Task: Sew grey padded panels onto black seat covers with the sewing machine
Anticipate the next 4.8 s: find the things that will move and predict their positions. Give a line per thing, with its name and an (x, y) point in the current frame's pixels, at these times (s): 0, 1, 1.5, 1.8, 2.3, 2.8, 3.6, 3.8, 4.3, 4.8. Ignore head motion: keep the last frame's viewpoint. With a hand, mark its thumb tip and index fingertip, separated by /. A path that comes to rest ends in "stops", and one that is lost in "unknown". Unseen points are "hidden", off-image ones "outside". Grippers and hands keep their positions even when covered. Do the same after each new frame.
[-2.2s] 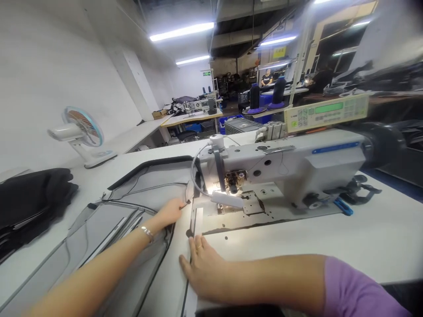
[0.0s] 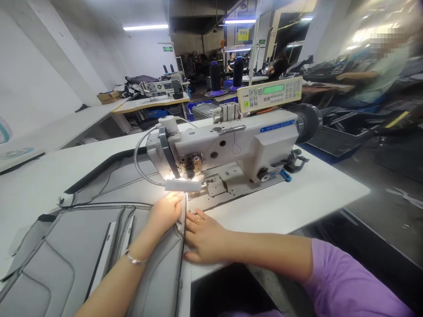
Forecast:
grey padded seat cover: (112, 245) (116, 243) (113, 242) (114, 244) (114, 249) (122, 234) (131, 225) (132, 222) stops
long white plastic strip: (187, 277) (189, 280) (190, 283) (193, 281) (187, 262) (192, 288) (191, 277) stops
left hand: (177, 202)/(185, 197) (180, 207)/(187, 203) (181, 206)/(187, 201) (184, 205)/(188, 205) (184, 206)/(189, 209) (184, 234)/(190, 225) (186, 237)/(189, 227) stops
right hand: (182, 260)/(182, 235) (186, 263)/(186, 239) (185, 265)/(187, 240) (187, 259)/(188, 237) outside (194, 284)/(193, 283) (190, 271)/(191, 269) stops

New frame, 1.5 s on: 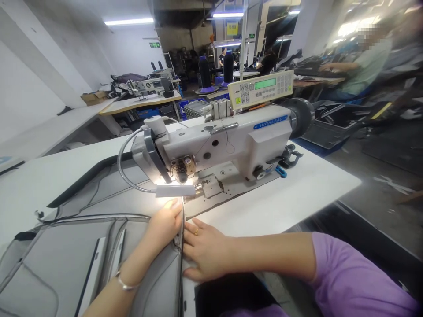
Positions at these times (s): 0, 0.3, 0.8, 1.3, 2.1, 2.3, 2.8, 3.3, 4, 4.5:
grey padded seat cover: (102, 254) (105, 255) (103, 263) (111, 246) (121, 234) (122, 231) (124, 230) (120, 231) (109, 239) (105, 243)
long white plastic strip: (189, 289) (191, 287) (184, 268) (190, 294) (189, 283) (189, 282) (188, 282) (188, 285) (184, 297) (185, 306)
left hand: (176, 209)/(183, 203) (179, 207)/(184, 207) (178, 209)/(184, 211) (180, 238)/(186, 228) (182, 240)/(185, 230) (182, 239)/(185, 230) (181, 240)/(184, 231) (181, 240)/(184, 232) (175, 209)/(176, 206) (171, 210)/(184, 207)
right hand: (182, 270)/(183, 243) (185, 264)/(184, 240) outside (192, 290)/(191, 289) (188, 277)/(189, 274) (187, 276)/(189, 274) (185, 275)/(189, 274) (186, 275)/(189, 276) (184, 277)/(189, 284) (183, 290)/(188, 296)

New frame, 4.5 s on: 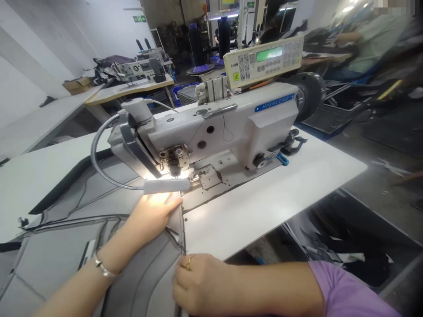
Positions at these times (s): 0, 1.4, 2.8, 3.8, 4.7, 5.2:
grey padded seat cover: (93, 247) (96, 240) (97, 271) (94, 263) (103, 227) (104, 229)
long white plastic strip: (184, 304) hidden (197, 310) (199, 300) (184, 218) (191, 250)
left hand: (166, 205)/(181, 201) (167, 203)/(180, 200) (172, 199)/(179, 197) (174, 200)/(182, 198) (176, 201)/(180, 199) (177, 195)/(175, 203)
right hand: (182, 287)/(188, 293) (182, 291)/(190, 295) (192, 271)/(197, 278) (194, 271)/(202, 277) (186, 245)/(193, 246) (188, 232)/(191, 235)

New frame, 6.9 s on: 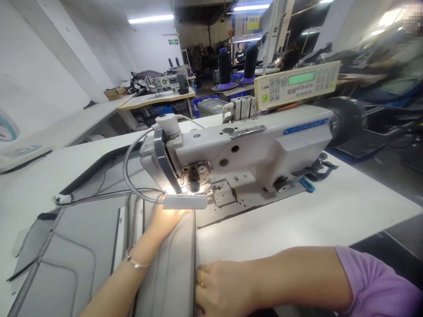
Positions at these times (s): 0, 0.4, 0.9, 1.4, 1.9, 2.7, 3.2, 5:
grey padded seat cover: (118, 236) (120, 235) (118, 241) (120, 235) (124, 234) (124, 223) (127, 219) (121, 220)
right hand: (194, 316)/(213, 308) outside/(215, 316) outside (204, 311)/(214, 316) (198, 310)/(213, 313) (198, 290)/(206, 289) (198, 277)/(203, 278) (193, 266)/(186, 259)

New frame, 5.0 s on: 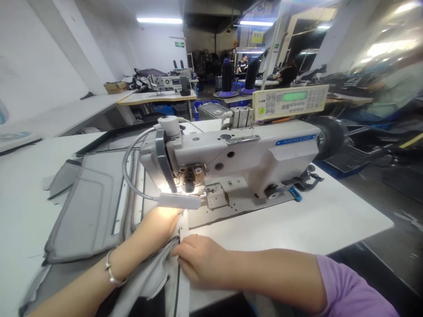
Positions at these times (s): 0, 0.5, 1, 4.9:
grey padded seat cover: (112, 216) (103, 224) (106, 222) (83, 262)
long white plastic strip: (184, 277) (181, 279) (181, 279) (186, 316)
left hand: (177, 213)/(184, 208) (80, 239)/(112, 222) (72, 244)/(102, 235) unknown
right hand: (180, 266)/(174, 259) (147, 295)/(121, 292) (130, 272)/(137, 264) (164, 308)/(173, 280)

